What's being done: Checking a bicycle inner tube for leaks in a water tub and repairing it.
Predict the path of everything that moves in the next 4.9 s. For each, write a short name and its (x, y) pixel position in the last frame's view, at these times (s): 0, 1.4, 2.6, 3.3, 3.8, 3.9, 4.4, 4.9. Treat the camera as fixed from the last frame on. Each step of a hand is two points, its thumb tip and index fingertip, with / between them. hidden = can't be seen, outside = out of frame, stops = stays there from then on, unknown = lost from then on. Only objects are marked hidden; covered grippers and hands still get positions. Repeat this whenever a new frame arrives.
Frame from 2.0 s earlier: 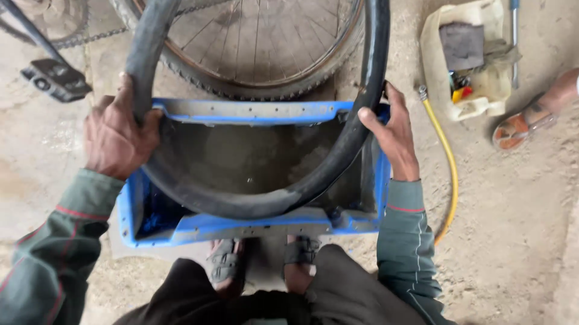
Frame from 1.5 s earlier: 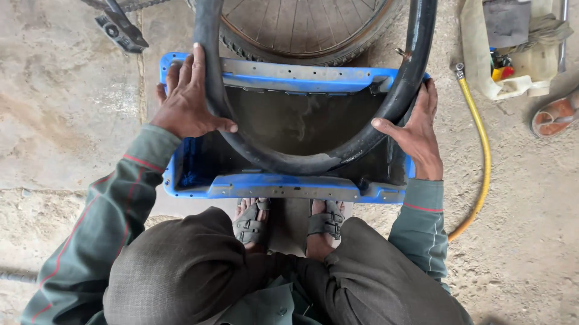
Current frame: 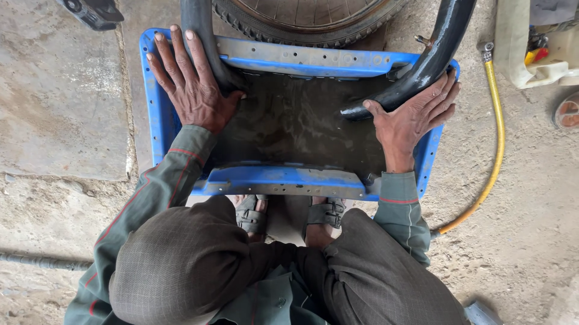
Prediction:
black bicycle inner tube: (429, 69) (408, 63) (427, 69) (403, 76) (410, 77) stops
left hand: (242, 97)/(187, 38) outside (201, 97)/(172, 106) (235, 126)/(177, 41) (245, 118)/(182, 45) (245, 116)/(181, 47) (245, 112)/(178, 51) (245, 111)/(178, 52)
right hand: (358, 100)/(447, 72) (389, 85)/(434, 43) outside (369, 109)/(413, 79) (350, 121)/(408, 101) stops

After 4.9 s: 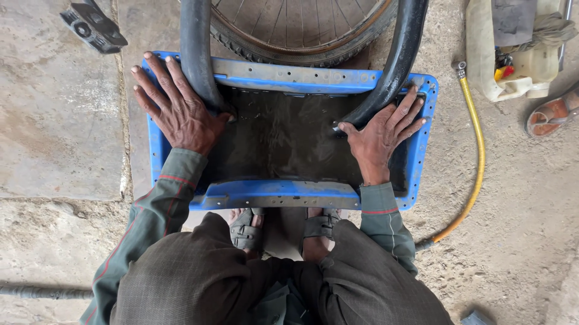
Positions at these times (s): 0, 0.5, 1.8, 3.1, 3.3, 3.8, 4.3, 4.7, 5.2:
black bicycle inner tube: (391, 83) (390, 83) (408, 66) (390, 101) (425, 66) (409, 77) (414, 72) stops
left hand: (232, 116)/(164, 58) (233, 115)/(166, 57) (229, 44)/outside (212, 112)/(155, 71) (228, 112)/(174, 63) (244, 126)/(173, 68) (243, 120)/(171, 72) (244, 117)/(172, 72) (241, 112)/(166, 71)
right hand: (336, 123)/(395, 105) (335, 123)/(393, 106) (375, 115)/(422, 78) (390, 47)/(420, 31) (392, 91)/(429, 72) (366, 111)/(411, 97) (359, 103)/(409, 99) (358, 101)/(405, 101) (356, 101)/(402, 102)

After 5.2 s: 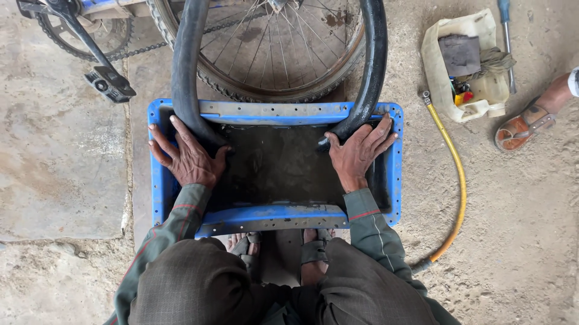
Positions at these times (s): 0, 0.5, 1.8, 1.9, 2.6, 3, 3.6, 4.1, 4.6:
black bicycle inner tube: (365, 104) (363, 103) (362, 105) (364, 108) (367, 112) (368, 114) (371, 112) (349, 126) (344, 139)
left hand: (230, 149)/(168, 119) (227, 150)/(166, 117) (226, 151)/(167, 114) (227, 150)/(170, 114) (231, 152)/(174, 118) (231, 151)/(176, 114) (219, 140)/(174, 92) (205, 60)/(171, 24) (195, 57)/(165, 21)
right hand: (325, 133)/(362, 131) (324, 132)/(360, 129) (325, 136)/(365, 125) (327, 137)/(367, 127) (331, 136)/(370, 130) (331, 135)/(369, 132) (347, 132)/(395, 111) (341, 148)/(372, 114) (341, 117)/(363, 87)

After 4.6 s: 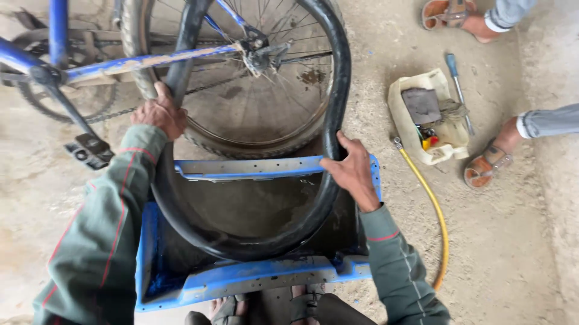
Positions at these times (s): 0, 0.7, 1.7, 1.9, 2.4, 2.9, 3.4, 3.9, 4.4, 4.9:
black bicycle inner tube: (329, 181) (347, 191) (340, 176) (342, 174) (342, 176) (344, 172) (343, 174) stops
left hand: (184, 115)/(156, 87) (190, 242)/(143, 206) (214, 239)/(159, 199) stops
right hand: (324, 160)/(342, 132) (341, 135)/(366, 120) (308, 206)/(339, 194) (309, 204)/(341, 193) (309, 204)/(342, 193) (308, 207)/(341, 196) stops

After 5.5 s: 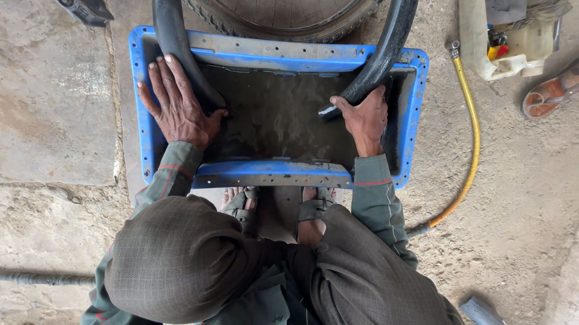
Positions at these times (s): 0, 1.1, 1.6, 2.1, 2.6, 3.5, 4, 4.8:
black bicycle inner tube: (381, 63) (405, 50) (378, 33) (361, 44) (424, 78) (418, 67) stops
left hand: (227, 115)/(166, 59) outside outside (158, 119)/(123, 66) (220, 124)/(177, 71) (241, 114)/(173, 54) (242, 114)/(172, 58) (243, 114)/(172, 59)
right hand: (332, 100)/(369, 92) (373, 89)/(412, 54) (371, 44)/(399, 6) outside (394, 108)/(408, 98) (365, 101)/(406, 91) stops

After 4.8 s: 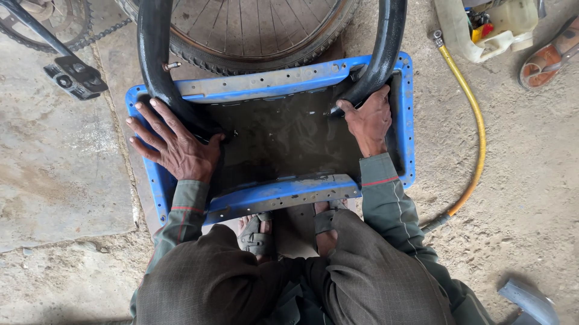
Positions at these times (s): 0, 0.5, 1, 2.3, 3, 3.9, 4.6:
black bicycle inner tube: (382, 67) (380, 67) (380, 68) (367, 65) (366, 69) (401, 66) (399, 74)
left hand: (226, 139)/(151, 103) (224, 139)/(150, 104) (224, 139)/(150, 104) (159, 16)/(125, 8) (156, 101)/(120, 81) (221, 134)/(159, 83) (226, 129)/(159, 88)
right hand: (339, 103)/(377, 89) (338, 103)/(376, 88) (337, 104)/(375, 90) (353, 101)/(381, 67) (378, 6)/outside (357, 109)/(392, 102) (354, 104)/(390, 99)

